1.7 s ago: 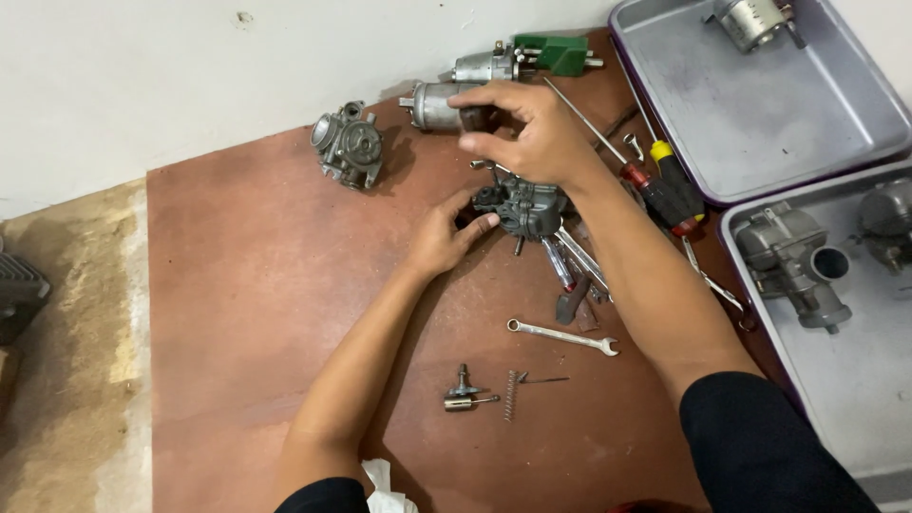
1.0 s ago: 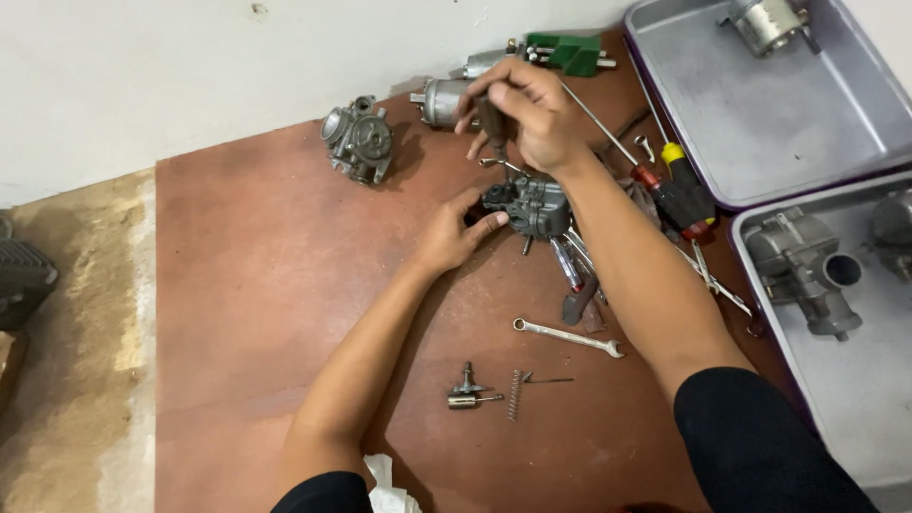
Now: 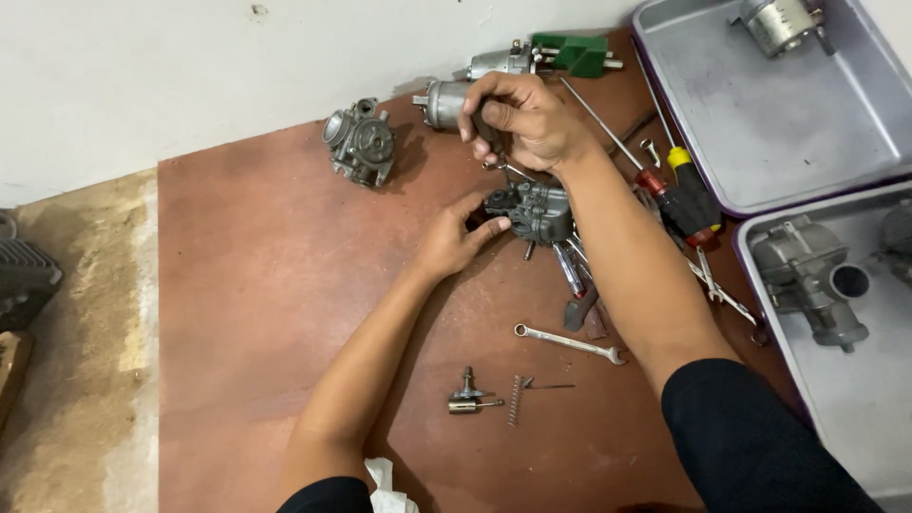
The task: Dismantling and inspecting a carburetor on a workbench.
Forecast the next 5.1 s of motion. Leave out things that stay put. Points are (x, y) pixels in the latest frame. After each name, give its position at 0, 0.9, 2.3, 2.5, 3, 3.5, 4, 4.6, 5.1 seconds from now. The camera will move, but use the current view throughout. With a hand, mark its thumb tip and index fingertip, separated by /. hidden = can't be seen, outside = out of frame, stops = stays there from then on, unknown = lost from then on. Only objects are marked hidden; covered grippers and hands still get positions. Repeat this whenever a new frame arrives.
wooden-handled screwdriver: (489, 133) (487, 135) (486, 130) (485, 130) (465, 136) (482, 127) (487, 124) (507, 114) (490, 126)
right hand: (489, 110)/(474, 106) (484, 107)/(454, 99) (483, 130)/(473, 100) (475, 133)/(465, 103) (466, 137)/(439, 103) (487, 124)/(466, 93) (483, 131)/(471, 95) (506, 117)/(494, 77) (491, 124)/(479, 90)

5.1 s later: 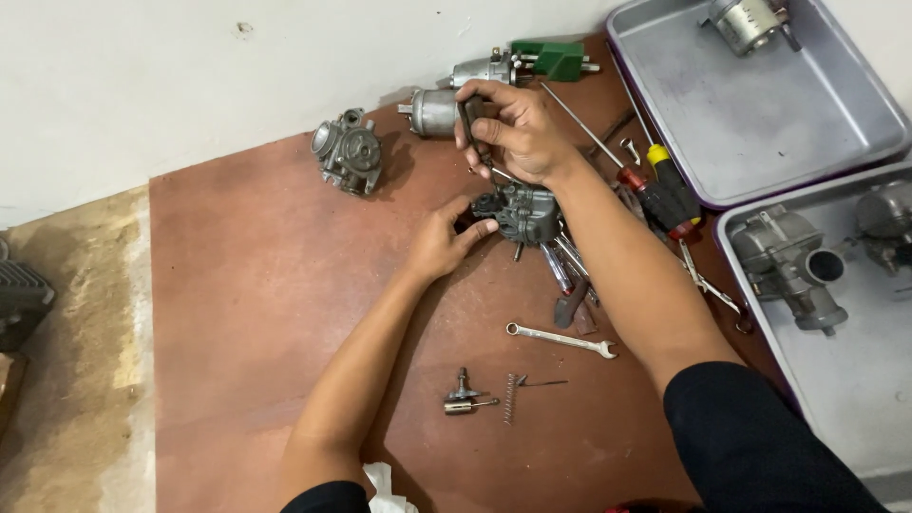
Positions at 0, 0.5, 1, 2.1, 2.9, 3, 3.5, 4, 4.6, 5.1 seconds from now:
dark grey carburetor body: (519, 214) (519, 211) (521, 209) (509, 202) (482, 194) (476, 194) (463, 191) (460, 199) (465, 184) (470, 195)
wooden-handled screwdriver: (475, 130) (468, 135) (509, 90) (517, 111) stops
left hand: (492, 227)/(481, 216) (491, 226)/(482, 215) (493, 224)/(485, 201) (442, 178)/(470, 173) (406, 165)/(446, 163) (402, 165)/(440, 163) (390, 164)/(431, 158) (392, 165)/(432, 165) (390, 166)/(418, 156) (393, 167)/(419, 157)
right hand: (475, 128)/(462, 95) (462, 144)/(451, 107) (493, 96)/(480, 45) (518, 220)/(528, 179) (493, 207)/(491, 173) (485, 208)/(483, 175) (468, 217)/(464, 203) (462, 233)/(458, 226) (490, 194)/(492, 174) (483, 226)/(487, 171)

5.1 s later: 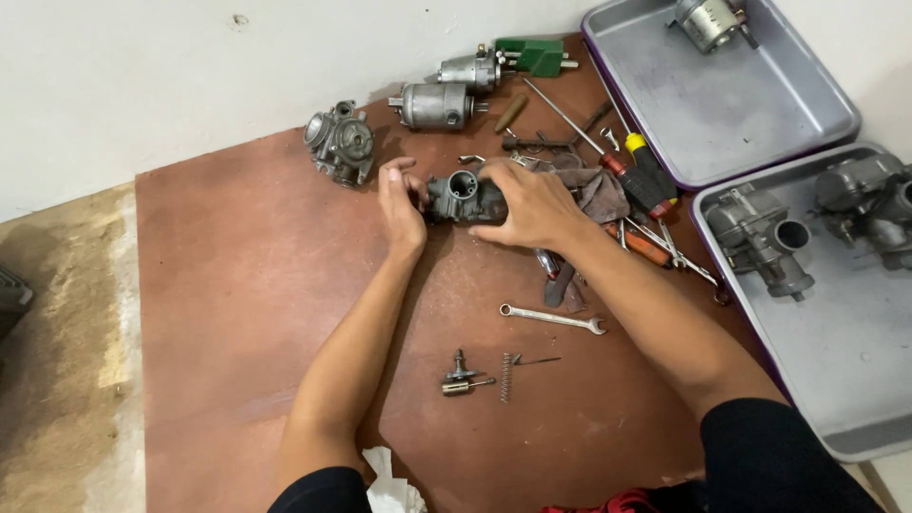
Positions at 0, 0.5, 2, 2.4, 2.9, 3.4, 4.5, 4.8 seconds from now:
left hand: (390, 171)/(414, 162) (385, 171)/(398, 159) (432, 169)/(443, 159) (465, 183)/(457, 159) (428, 162)/(444, 157) (419, 163)/(445, 155) (434, 169)/(453, 165) (436, 170)/(454, 165)
right hand: (477, 227)/(481, 174) (486, 225)/(459, 169) (530, 208)/(526, 186) (524, 209)/(528, 187) (502, 228)/(492, 210) (485, 242)/(464, 178) (472, 296)/(504, 299) (466, 303)/(492, 301)

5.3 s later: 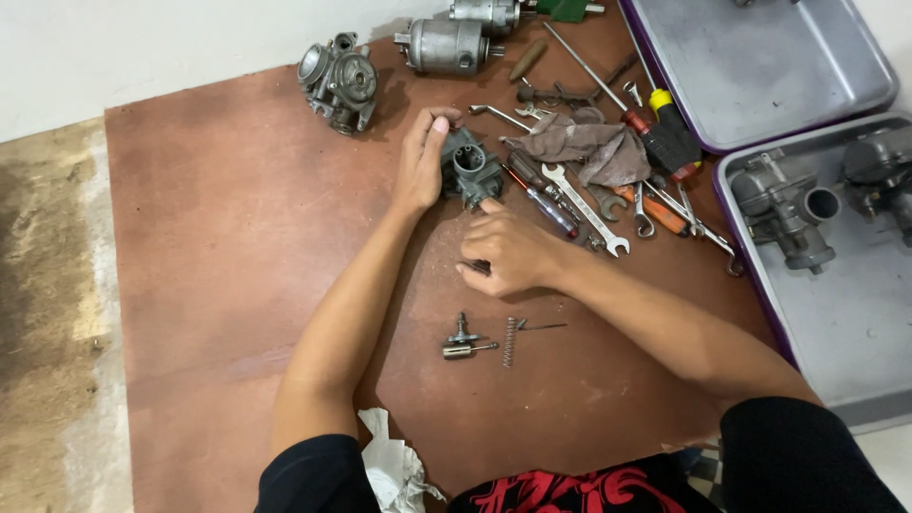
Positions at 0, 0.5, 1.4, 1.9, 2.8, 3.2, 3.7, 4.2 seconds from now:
left hand: (443, 121)/(462, 116) (442, 121)/(461, 114) (466, 130)/(471, 117) (464, 129)/(471, 119) (455, 127)/(474, 124) (401, 106)/(470, 116) (474, 194)/(486, 131) (481, 207)/(492, 148)
right hand: (462, 265)/(485, 262) (463, 270)/(486, 268) (482, 258)/(500, 254) (480, 257)/(506, 257) (490, 176)/(494, 154) (482, 182)/(500, 166) (471, 157)/(487, 149) (500, 168)/(505, 157)

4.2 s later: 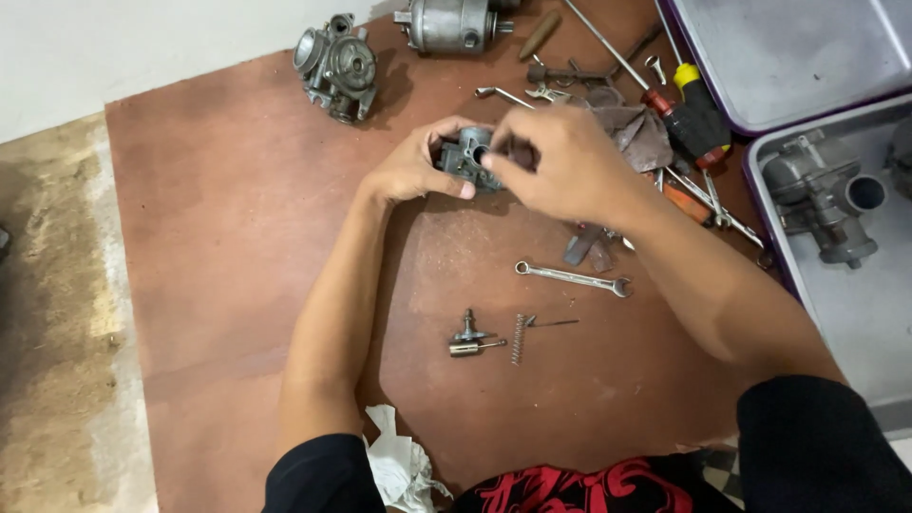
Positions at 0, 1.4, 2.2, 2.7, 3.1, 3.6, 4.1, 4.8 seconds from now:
metal coil spring: (517, 339) (488, 232) (482, 152) stops
cylindrical metal throttle slide: (463, 348) (463, 348) (463, 348) (463, 348) (463, 348) (463, 348) (463, 351) (476, 260)
right hand: (492, 163)/(497, 151) (499, 238)/(486, 221) (511, 151)/(499, 125) (507, 151)/(498, 140) (493, 191)/(486, 178) (484, 313)/(470, 311) (472, 353)/(462, 329) (484, 276)/(458, 244)

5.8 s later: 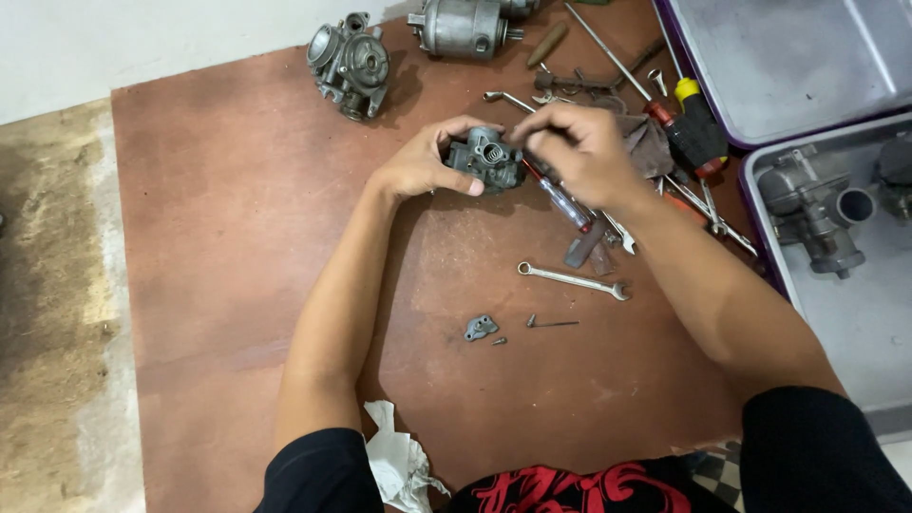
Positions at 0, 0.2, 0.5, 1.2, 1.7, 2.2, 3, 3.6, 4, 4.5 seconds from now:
metal coil spring: (494, 154) (499, 154) (510, 184) (506, 271) (500, 248) (500, 153) (496, 156) (496, 156) (496, 156) hidden
cylindrical metal throttle slide: (525, 164) (533, 147) (562, 140) (523, 266) (540, 231) (556, 139) (536, 134) (535, 130) (510, 145) (497, 155)
right hand: (532, 144)/(516, 137) (498, 167)/(497, 142) (529, 148)/(519, 135) (532, 286)/(499, 261) (524, 253)/(504, 242) (521, 158)/(516, 141) (560, 137)/(537, 111) (551, 138)/(538, 94) (530, 149)/(519, 127) (517, 156)/(504, 140)

